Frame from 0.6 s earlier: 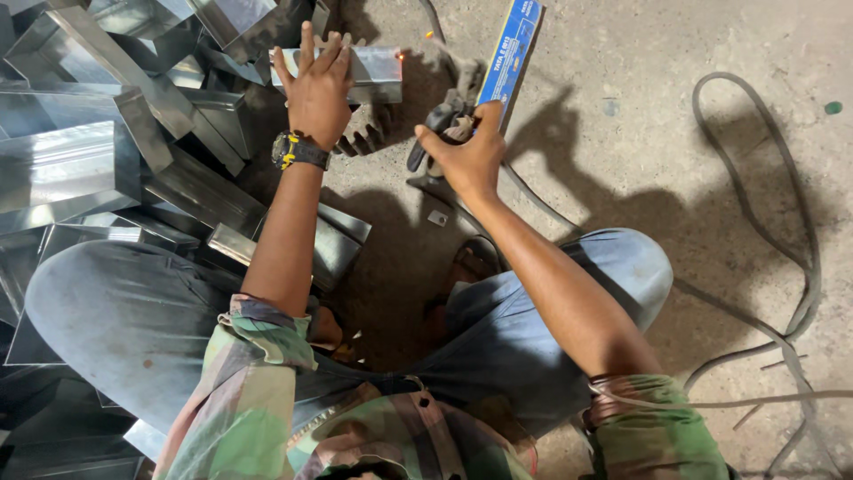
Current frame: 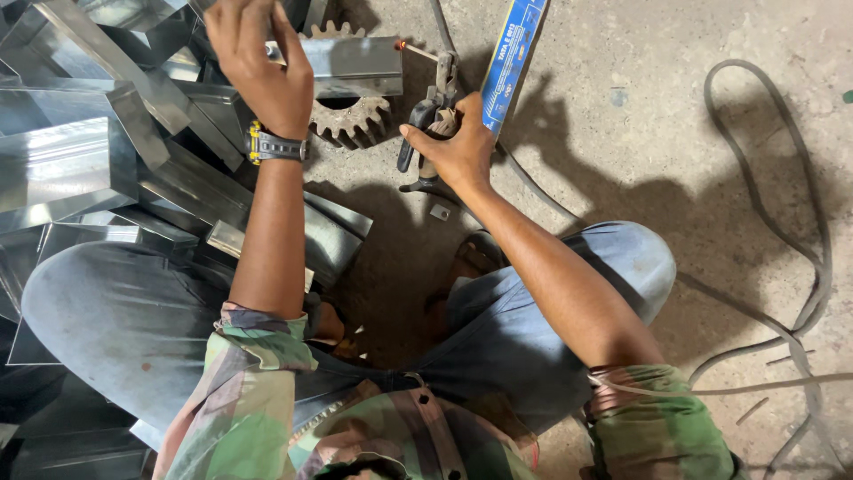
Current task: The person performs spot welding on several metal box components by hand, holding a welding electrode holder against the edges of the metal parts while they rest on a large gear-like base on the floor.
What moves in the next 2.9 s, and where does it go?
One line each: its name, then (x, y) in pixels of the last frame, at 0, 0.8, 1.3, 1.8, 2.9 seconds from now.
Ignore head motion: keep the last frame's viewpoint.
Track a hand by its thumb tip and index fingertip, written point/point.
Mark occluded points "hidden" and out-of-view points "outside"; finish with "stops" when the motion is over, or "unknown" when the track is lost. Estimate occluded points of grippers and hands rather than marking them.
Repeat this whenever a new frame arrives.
left hand: (276, 11)/outside (272, 11)/outside (275, 10)/outside (333, 64)/(309, 11) (323, 55)/(329, 53)
right hand: (406, 128)/(456, 115) (409, 129)/(453, 113) (409, 125)/(452, 112) (420, 110)/(467, 102) (412, 116)/(461, 112)

